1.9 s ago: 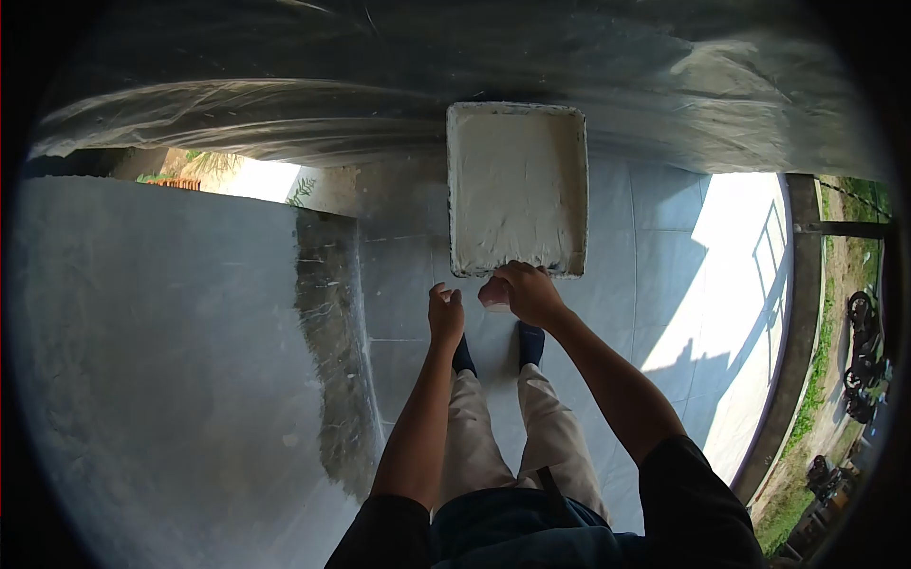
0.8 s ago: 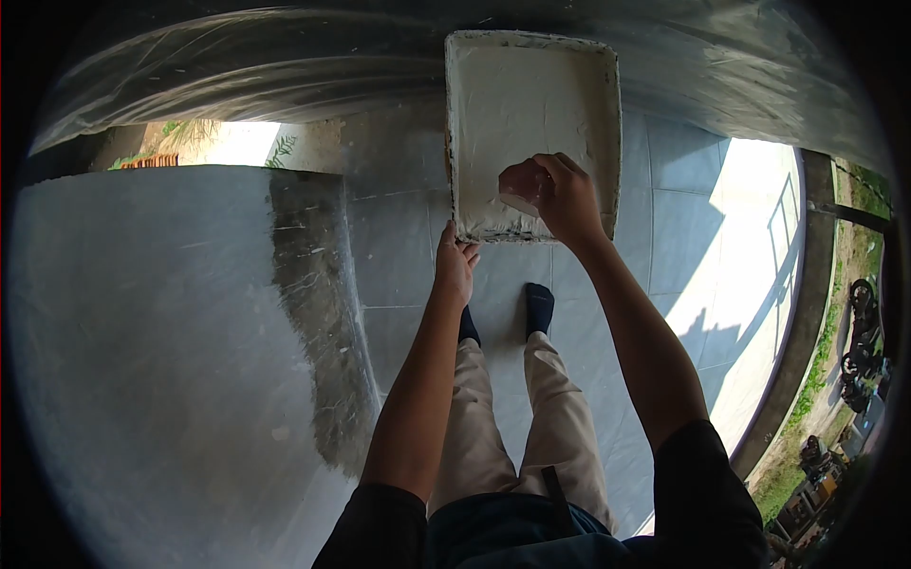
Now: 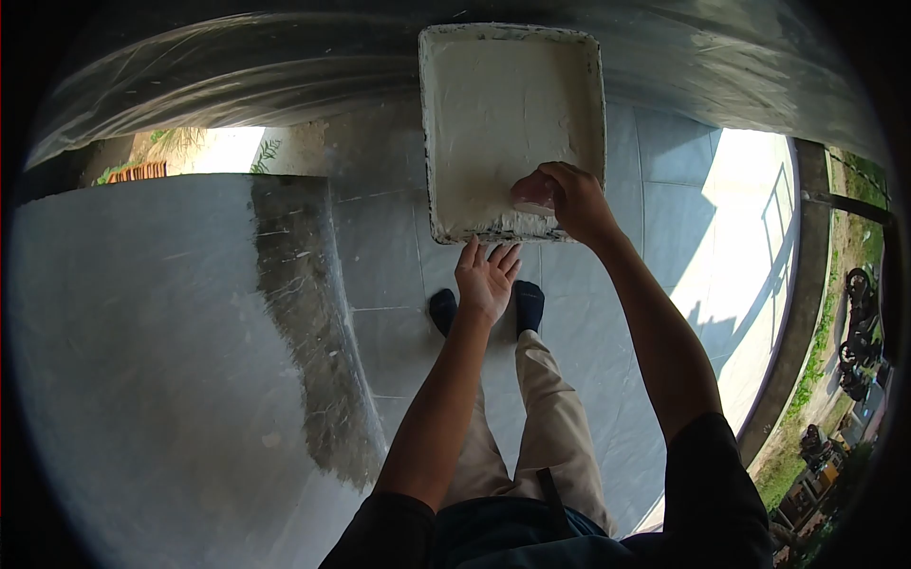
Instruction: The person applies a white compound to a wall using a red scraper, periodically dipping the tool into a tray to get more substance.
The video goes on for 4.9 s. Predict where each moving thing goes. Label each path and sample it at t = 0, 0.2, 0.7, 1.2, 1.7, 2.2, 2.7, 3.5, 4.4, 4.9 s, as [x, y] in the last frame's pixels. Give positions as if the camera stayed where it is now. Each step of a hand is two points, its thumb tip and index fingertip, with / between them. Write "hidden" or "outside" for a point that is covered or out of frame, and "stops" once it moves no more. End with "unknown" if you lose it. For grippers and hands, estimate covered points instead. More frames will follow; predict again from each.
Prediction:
red plastic scraper: [535, 193] [540, 192] [536, 196] [529, 207] [545, 211] [525, 178] [358, 155] hidden hidden hidden
left hand: [471, 233]/[497, 230] [486, 232]/[508, 227] [490, 229]/[502, 227] [488, 228]/[502, 229] [488, 228]/[498, 234] [425, 231]/[418, 233] [279, 247]/[257, 243] unknown
right hand: [554, 187]/[540, 170] [560, 188]/[546, 168] [552, 190]/[540, 172] [535, 191]/[523, 175] [548, 190]/[533, 175] [547, 163]/[532, 151] [405, 140]/[374, 108] unknown

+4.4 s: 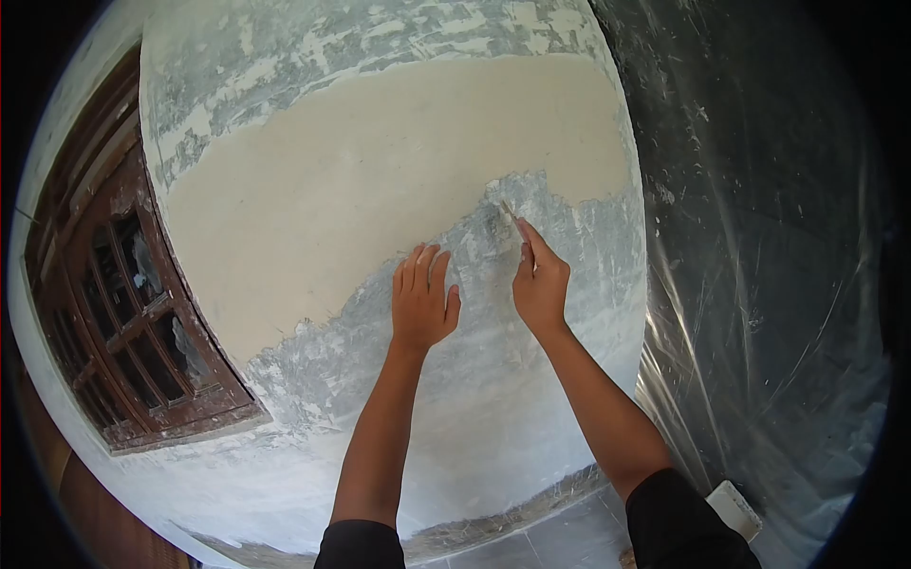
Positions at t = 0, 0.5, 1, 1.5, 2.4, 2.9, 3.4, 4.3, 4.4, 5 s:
red plastic scraper: [515, 225] [489, 242] [536, 219] [544, 169] [531, 176] [480, 201] [526, 176] [508, 188] [431, 208] [367, 250]
left hand: [449, 286]/[443, 254] [451, 283]/[447, 261] [454, 271]/[461, 249] [460, 264]/[466, 242] [463, 273]/[480, 250] [465, 276]/[480, 255] [464, 280]/[479, 261] [469, 291]/[481, 267] [467, 291]/[483, 271] [406, 350]/[421, 332]
right hand: [523, 251]/[522, 220] [482, 269]/[483, 236] [549, 227]/[547, 199] [561, 165]/[555, 142] [546, 170]/[542, 147] [498, 196]/[488, 171] [544, 171]/[541, 148] [523, 184]/[523, 159] [449, 207]/[437, 176] [392, 246]/[384, 216]

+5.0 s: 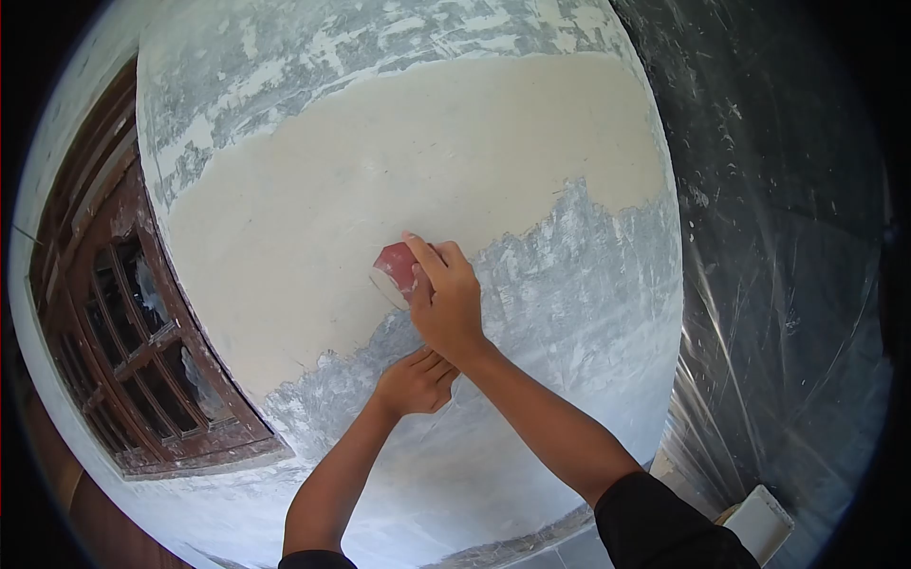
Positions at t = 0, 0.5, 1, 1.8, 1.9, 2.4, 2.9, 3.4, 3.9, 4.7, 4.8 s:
red plastic scraper: [399, 273] [377, 287] [427, 281] [375, 267] [431, 251] [479, 245] [510, 240] [498, 260] [527, 269] [580, 229] [561, 215]
left hand: [442, 380]/[458, 359] [445, 380]/[463, 354] [443, 383]/[460, 358] [443, 382]/[460, 357] [442, 381]/[462, 355] [446, 377]/[466, 351] [454, 354]/[471, 324] [457, 361]/[475, 330] [461, 366]/[475, 336] [499, 293]/[510, 255] [507, 279]/[514, 238]
right hand: [427, 267]/[417, 233] [408, 279]/[396, 247] [447, 278]/[438, 245] [394, 266]/[379, 232] [453, 246]/[447, 212] [498, 243]/[500, 208] [528, 236]/[533, 206] [517, 258]/[523, 228] [542, 269]/[550, 240] [597, 221]/[601, 192] [579, 208]/[580, 180]

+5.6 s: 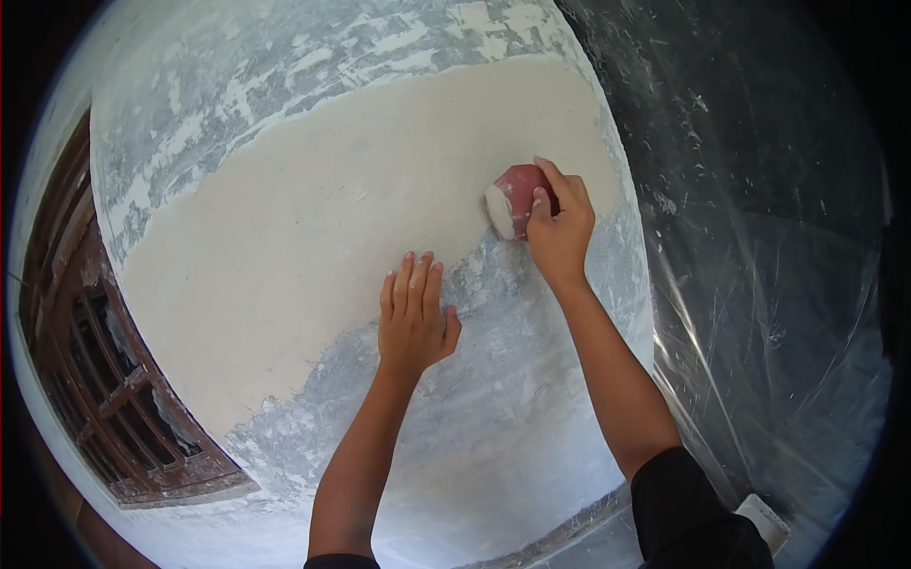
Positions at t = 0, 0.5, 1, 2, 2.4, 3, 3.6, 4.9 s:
red plastic scraper: [517, 202] [447, 235] [510, 233] [530, 216] [518, 230] [532, 200] [461, 243] [516, 198]
left hand: [446, 309]/[435, 264] [444, 311]/[427, 268] [440, 313]/[418, 270] [445, 317]/[440, 274] [452, 330]/[469, 304] [451, 334]/[471, 309] stops
right hand: [537, 193]/[536, 163] [465, 224]/[451, 196] [520, 229]/[519, 197] [541, 211]/[541, 181] [534, 222]/[533, 195] [546, 192]/[545, 167] [476, 231]/[462, 208] [535, 191]/[537, 161]

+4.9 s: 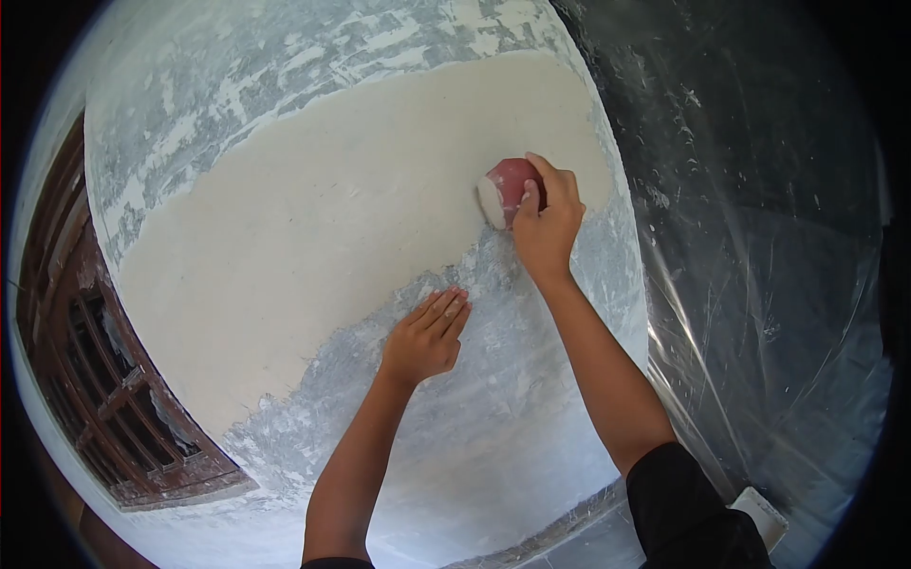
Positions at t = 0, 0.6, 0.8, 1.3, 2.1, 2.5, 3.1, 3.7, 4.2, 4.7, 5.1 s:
red plastic scraper: [508, 193] [517, 196] [533, 210] [613, 268] [736, 427] [765, 511] [739, 567] outside outside stops
left hand: [445, 332]/[467, 305] [449, 334]/[467, 305] [463, 332]/[471, 307] [561, 358]/[561, 355] [691, 457]/[691, 455] [717, 517]/[710, 519] outside outside outside outside outside
right hand: [527, 186]/[529, 156] [535, 191]/[539, 163] [557, 202]/[553, 173] [635, 260]/[632, 232] [754, 422]/[761, 403] [778, 509]/[789, 493] outside/[752, 562] outside outside outside outside

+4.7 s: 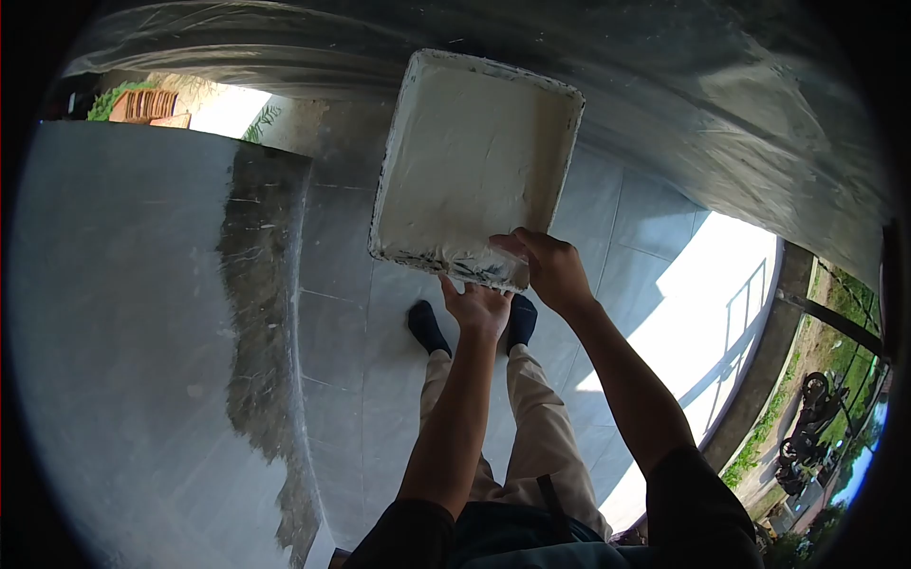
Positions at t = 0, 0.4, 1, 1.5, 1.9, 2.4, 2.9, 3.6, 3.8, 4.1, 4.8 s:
red plastic scraper: [511, 249] [505, 248] [510, 244] [512, 244] [509, 245] [504, 252] [515, 248] [487, 226] [420, 198] [198, 186] hidden
left hand: [437, 273]/[475, 248] [436, 267]/[474, 240] [456, 255]/[483, 234] [458, 256]/[481, 239] [458, 256]/[483, 240] [456, 255]/[482, 241] [461, 257]/[483, 243] [402, 275]/[402, 274] [320, 274]/[322, 269] [164, 295]/[171, 278] unknown
right hand: [520, 256]/[516, 243] [527, 255]/[512, 232] [532, 246]/[518, 220] [531, 239]/[520, 218] [524, 236]/[513, 218] [513, 236]/[501, 217] [528, 229]/[514, 207] [506, 205]/[496, 187] [448, 175]/[434, 156] [212, 167]/[206, 141] unknown

